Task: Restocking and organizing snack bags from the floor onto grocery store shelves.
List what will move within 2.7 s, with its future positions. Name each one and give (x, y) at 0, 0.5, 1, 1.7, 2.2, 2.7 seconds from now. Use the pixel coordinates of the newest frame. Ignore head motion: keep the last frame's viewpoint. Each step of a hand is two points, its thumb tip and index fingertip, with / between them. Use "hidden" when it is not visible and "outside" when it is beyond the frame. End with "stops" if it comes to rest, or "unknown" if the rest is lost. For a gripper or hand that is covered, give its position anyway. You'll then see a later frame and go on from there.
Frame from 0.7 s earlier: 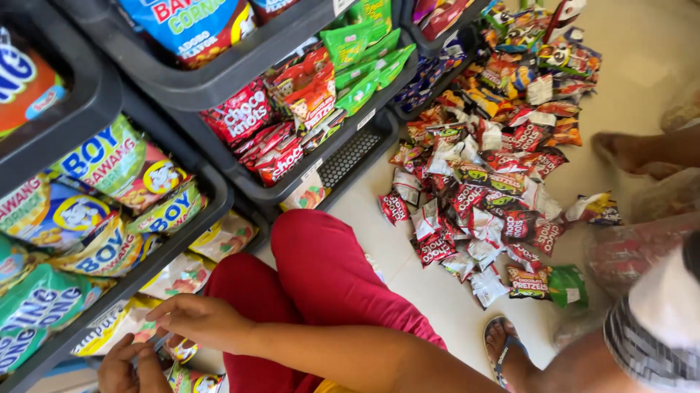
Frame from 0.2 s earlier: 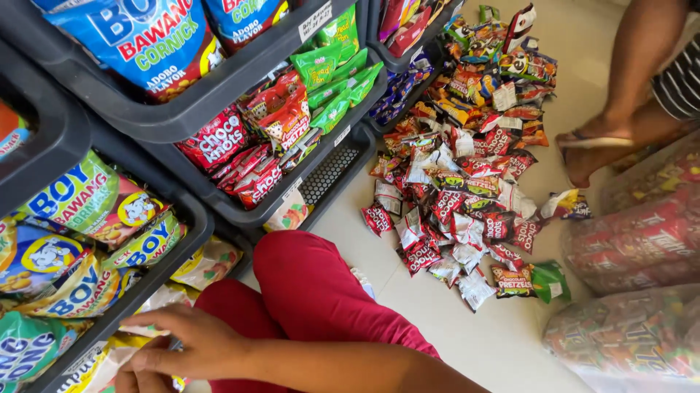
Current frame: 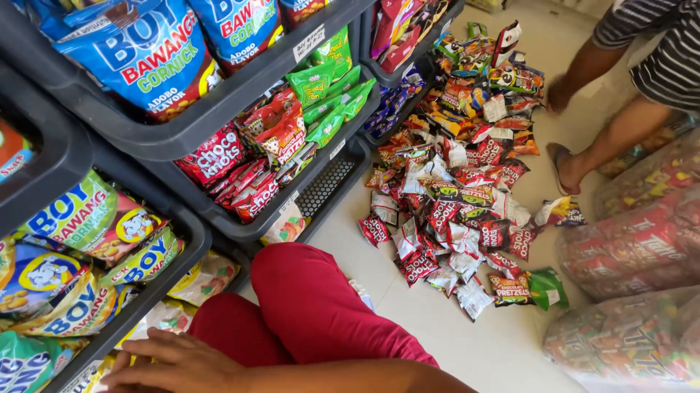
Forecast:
left hand: (120, 361)/(129, 342) (127, 390)/(136, 368) (277, 277)/(279, 258) (343, 249)/(353, 254) (350, 238)/(357, 241) (360, 245)/(364, 248)
right hand: outside/(124, 368) (255, 253)/(247, 233) (437, 247)/(442, 246) (404, 332)/(406, 329) (420, 300)/(423, 298) (435, 244)/(434, 243)

